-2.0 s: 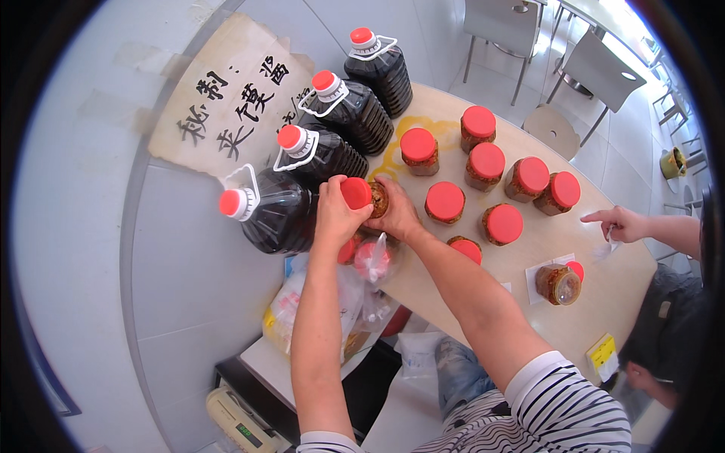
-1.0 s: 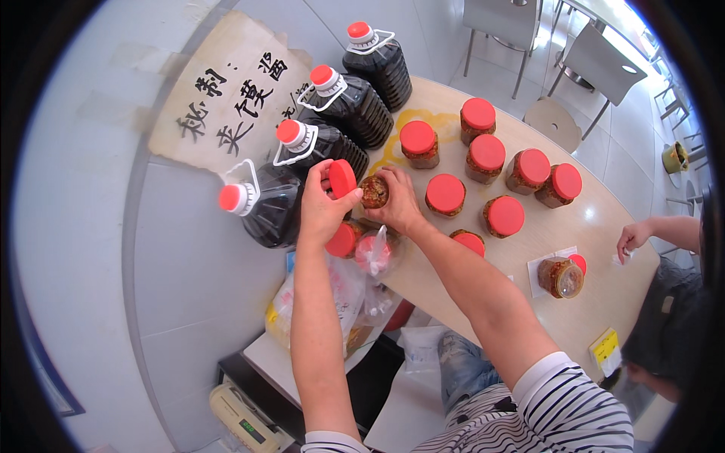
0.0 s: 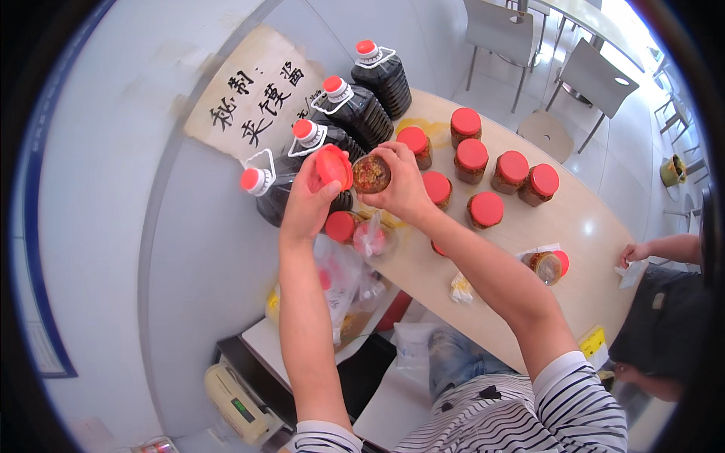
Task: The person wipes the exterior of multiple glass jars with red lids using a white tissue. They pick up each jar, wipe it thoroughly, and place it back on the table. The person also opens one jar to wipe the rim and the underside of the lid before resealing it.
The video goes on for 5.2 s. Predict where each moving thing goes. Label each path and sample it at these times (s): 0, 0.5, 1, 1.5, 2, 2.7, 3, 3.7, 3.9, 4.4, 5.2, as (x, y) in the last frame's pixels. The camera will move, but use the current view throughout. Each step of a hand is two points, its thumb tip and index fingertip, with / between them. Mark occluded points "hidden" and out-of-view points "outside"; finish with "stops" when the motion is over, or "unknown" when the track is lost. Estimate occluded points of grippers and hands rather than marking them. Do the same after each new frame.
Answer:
glass jar of chili sauce: (372, 174) (383, 155) (404, 164) (491, 250) (480, 289) (487, 284) (487, 284) (499, 284) stops
red jar lid: (333, 168) (318, 166) (330, 181) (381, 253) (405, 293) (435, 298) (439, 299) (481, 293) (489, 289) (498, 288) (472, 285)
clear plastic inner lid: hidden (322, 158) (332, 168) (376, 234) (400, 282) (429, 294) (434, 295) hidden hidden hidden (488, 285)
left hand: (340, 184)/(333, 148) (327, 172)/(323, 137) (333, 183)/(333, 142) (379, 258)/(375, 203) (400, 306)/(398, 252) (432, 313)/(426, 270) (437, 315)/(432, 270) (480, 311)/(469, 265) (483, 306)/(481, 268) (485, 298)/(485, 265) (476, 297)/(456, 264)
right hand: (364, 195)/(374, 155) (371, 182)/(384, 133) (387, 188)/(403, 133) (470, 266)/(488, 213) (469, 299)/(482, 267) (474, 295)/(489, 266) (473, 296)/(489, 266) (497, 306)/(512, 276) (502, 304)/(505, 285) (506, 300)/(503, 283) (495, 302)/(509, 273)

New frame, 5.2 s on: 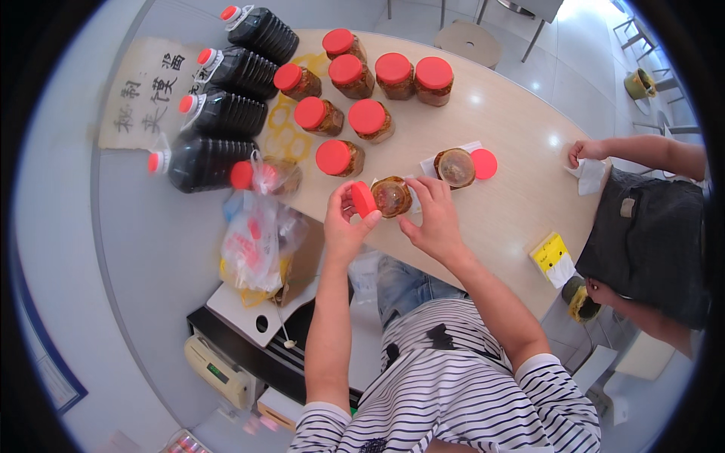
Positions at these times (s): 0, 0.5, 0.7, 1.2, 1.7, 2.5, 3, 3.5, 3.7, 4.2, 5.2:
red jar lid: (364, 200) (340, 211) (341, 211) (341, 211) (358, 205) (393, 198) (381, 195) stops
glass jar of chili sauce: (255, 176) (255, 176) (255, 176) (255, 176) (255, 176) (255, 176) (254, 176) (263, 171) (262, 171) (263, 165) (263, 159)
red jar lid: (242, 176) (242, 176) (242, 176) (242, 176) (242, 176) (242, 176) (246, 175) (257, 168) (259, 168) (259, 162) (264, 157)
red-lidded jar of chili sauce: (276, 178) (276, 178) (276, 178) (276, 178) (276, 178) (276, 178) (276, 178) (276, 178) (282, 196) (281, 204) (281, 204)
clear plastic bag: (273, 174) (273, 174) (273, 174) (273, 174) (273, 174) (273, 174) (273, 174) (270, 188) (278, 195) (281, 205) (281, 205)
left hand: (379, 213)/(353, 182) (362, 219)/(340, 194) (362, 220)/(340, 194) (364, 221)/(341, 193) (378, 220)/(351, 186) (402, 218)/(388, 177) (251, 180)/(243, 161) (259, 181)/(262, 159) (260, 177)/(264, 156) (268, 179)/(263, 151) (279, 166)/(254, 155)
right hand: (405, 216)/(410, 181) (391, 218)/(387, 180) (392, 217)/(388, 179) (392, 217)/(390, 179) (395, 222)/(401, 171) (434, 237)/(434, 214) (340, 238)/(329, 216) (274, 176)/(274, 157) (285, 178)/(288, 157) (275, 182)/(264, 151) (270, 177)/(266, 148)

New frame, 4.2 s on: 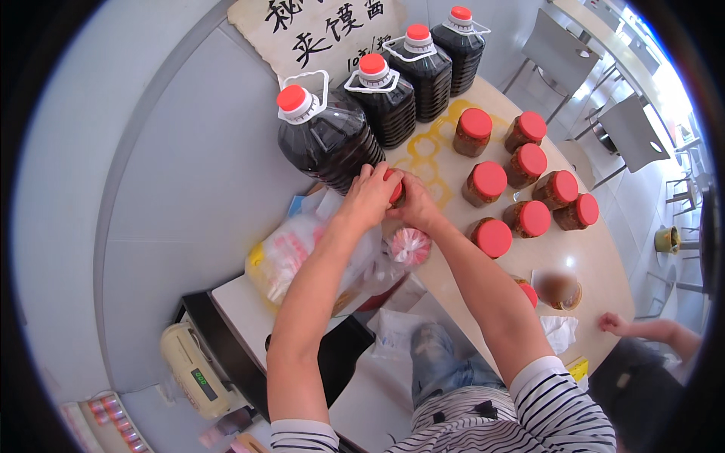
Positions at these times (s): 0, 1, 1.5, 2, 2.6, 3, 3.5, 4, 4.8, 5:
glass jar of chili sauce: (395, 191) (404, 186) (403, 191) (405, 191) (411, 192) (412, 190) (416, 189) (448, 186) stops
red jar lid: (392, 185) (397, 182) (396, 187) (394, 187) (393, 186) (380, 177) (372, 175) (377, 175) (386, 181) (384, 186)
left hand: (385, 206)/(399, 175) (405, 201)/(380, 171) (400, 202)/(389, 170) (396, 203)/(385, 172) (391, 205)/(388, 166) (385, 195)/(373, 158) (379, 196)/(371, 156) (385, 196)/(371, 149) (384, 201)/(377, 162) (386, 206)/(382, 166)
right hand: (386, 212)/(391, 172) (383, 204)/(395, 170) (380, 210)/(395, 166) (385, 213)/(399, 166) (392, 215)/(405, 167) (400, 217)/(412, 172) (400, 215)/(409, 176) (413, 167)/(399, 162) (429, 185)/(427, 179) (428, 187)/(427, 180)

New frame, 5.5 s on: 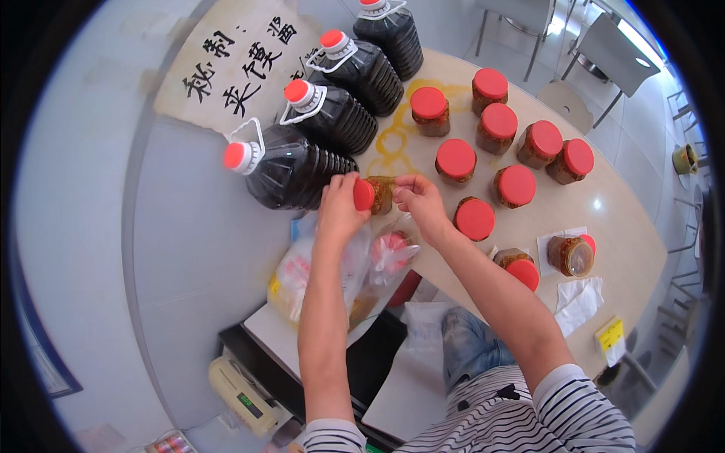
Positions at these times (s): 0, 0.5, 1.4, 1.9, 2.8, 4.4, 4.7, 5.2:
red-lidded jar of chili sauce: (391, 251) (391, 251) (391, 251) (400, 249) (487, 340) (539, 335) stops
clear plastic bag: (392, 254) (392, 254) (392, 254) (399, 243) (486, 337) (542, 335) (537, 339) (536, 339)
left hand: (364, 209)/(350, 171) (366, 213)/(353, 174) (368, 216)/(356, 188) (387, 251)/(384, 240) (461, 339)/(460, 337) (520, 345)/(527, 329) (526, 342)/(530, 333) (528, 339)/(528, 336)
right hand: (396, 193)/(395, 185) (401, 195)/(399, 185) (416, 206)/(412, 188) (470, 245)/(468, 221) (533, 359)/(538, 340) (551, 355)/(562, 335) (552, 345)/(562, 325) (543, 338)/(551, 324)

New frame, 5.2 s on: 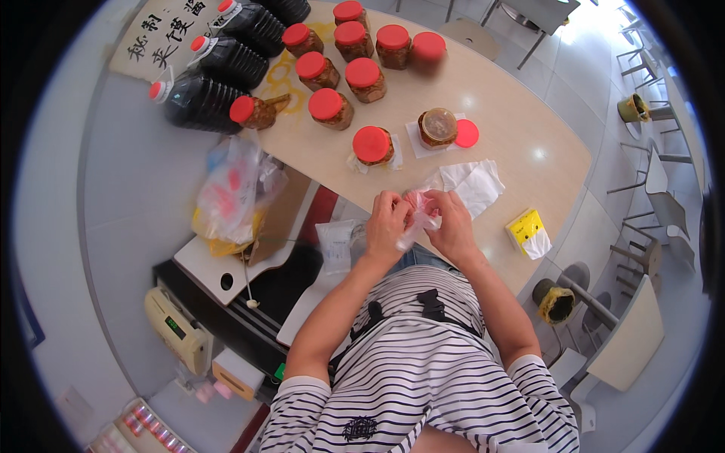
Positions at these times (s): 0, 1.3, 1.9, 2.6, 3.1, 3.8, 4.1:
red-lidded jar of chili sauce: (420, 210) (412, 205) (411, 206) (403, 209) (402, 213) (406, 207) (403, 207)
clear plastic bag: (417, 215) (403, 198) (417, 176) stops
left hand: (410, 219)/(406, 212) (366, 238)/(375, 221) (392, 232)/(396, 210) (395, 228)/(413, 196) (399, 228)/(411, 195) (417, 218)/(398, 188) (418, 213)/(388, 193)
right hand: (427, 216)/(428, 195) (448, 176)/(437, 164) (425, 226)/(428, 185) (394, 224)/(410, 187) (394, 226)/(407, 189) (401, 210)/(420, 188) (401, 212)/(415, 191)

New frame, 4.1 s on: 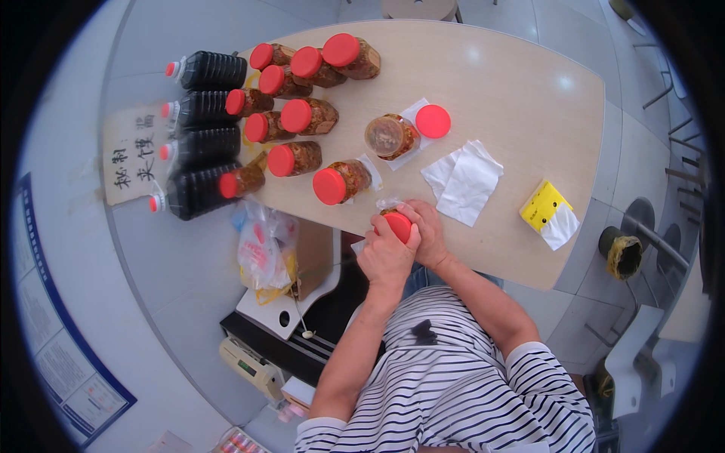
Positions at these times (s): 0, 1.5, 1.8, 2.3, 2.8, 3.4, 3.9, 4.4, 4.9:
left hand: (414, 226)/(375, 218) (404, 234)/(387, 206) (405, 227)/(383, 208) (395, 228)/(368, 210) (397, 243)/(367, 216) (389, 248)/(390, 213) (386, 251)/(392, 216) (391, 245)/(389, 211) (396, 239)/(368, 216)
right hand: (397, 230)/(401, 206) (389, 227)/(393, 204) (389, 226)/(395, 202) (383, 231)/(389, 203) (388, 228)/(394, 200) (412, 236)/(380, 196) (408, 233)/(378, 206) (406, 243)/(384, 198) (390, 244)/(393, 195)

